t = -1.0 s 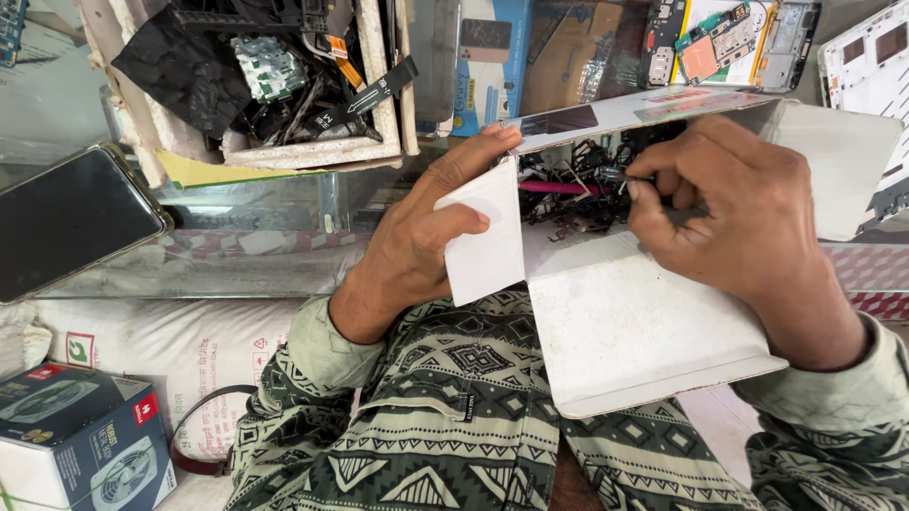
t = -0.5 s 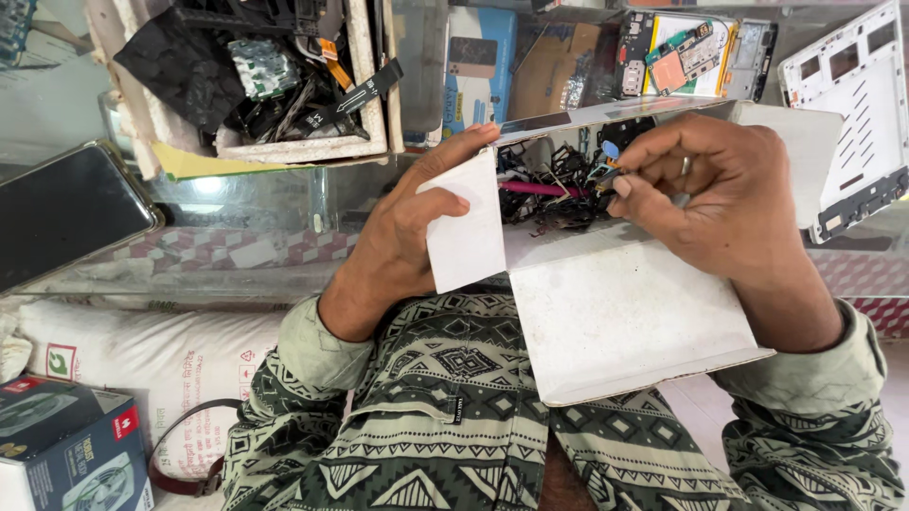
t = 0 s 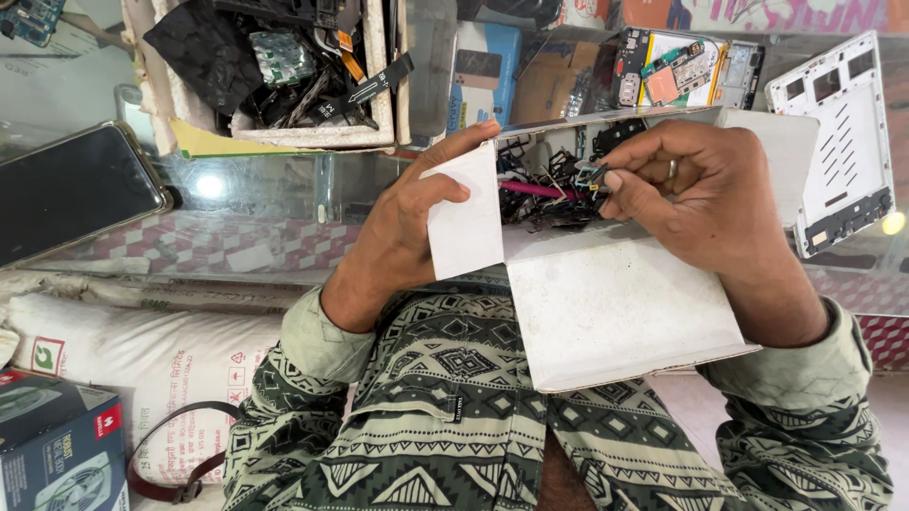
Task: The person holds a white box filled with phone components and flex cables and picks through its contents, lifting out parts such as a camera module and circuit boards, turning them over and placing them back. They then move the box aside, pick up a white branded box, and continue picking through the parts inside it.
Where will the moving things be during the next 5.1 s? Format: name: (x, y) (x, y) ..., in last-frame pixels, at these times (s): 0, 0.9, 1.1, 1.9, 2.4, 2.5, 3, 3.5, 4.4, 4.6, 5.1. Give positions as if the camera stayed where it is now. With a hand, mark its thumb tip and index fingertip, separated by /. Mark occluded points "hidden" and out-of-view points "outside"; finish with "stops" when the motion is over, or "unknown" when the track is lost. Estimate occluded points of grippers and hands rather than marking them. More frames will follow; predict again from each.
white cardboard box of phone parts: (618, 227) (614, 227) (615, 225) (617, 231) (631, 239) (633, 238) (625, 238) (616, 230) stops
small round blue component with yellow wires: (592, 169) (580, 160) (581, 162) (608, 189) hidden hidden hidden hidden hidden hidden hidden
left hand: (504, 245)/(462, 190) (505, 247)/(465, 189) (505, 247)/(465, 188) (506, 251)/(468, 211) (512, 252)/(471, 218) (509, 250)/(471, 221) (507, 249)/(472, 229) (517, 246)/(476, 208) stops
right hand: (616, 176)/(612, 171) (603, 177)/(601, 162) (605, 176)/(603, 160) (637, 190)/(647, 182) (570, 190)/(578, 179) (574, 195)/(568, 178) (553, 215)/(555, 185) (603, 189)/(604, 178) (624, 178)/(627, 168) (621, 183)/(632, 167) (626, 183)/(660, 161)

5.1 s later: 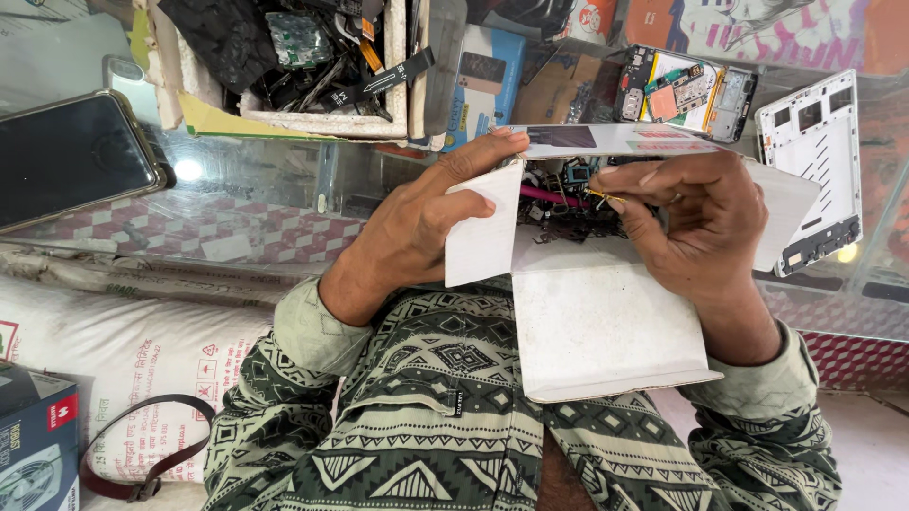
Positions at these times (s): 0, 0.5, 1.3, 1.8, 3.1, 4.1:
left hand: (517, 254)/(485, 204) (512, 263)/(487, 206) (512, 246)/(481, 215) (508, 247)/(485, 226) (516, 255)/(485, 213) (513, 241)/(485, 213)
right hand: (624, 196)/(659, 177) (582, 232)/(539, 202) (569, 228)/(538, 214) (577, 246)/(559, 237) (560, 223)/(538, 211) (631, 184)/(621, 174)

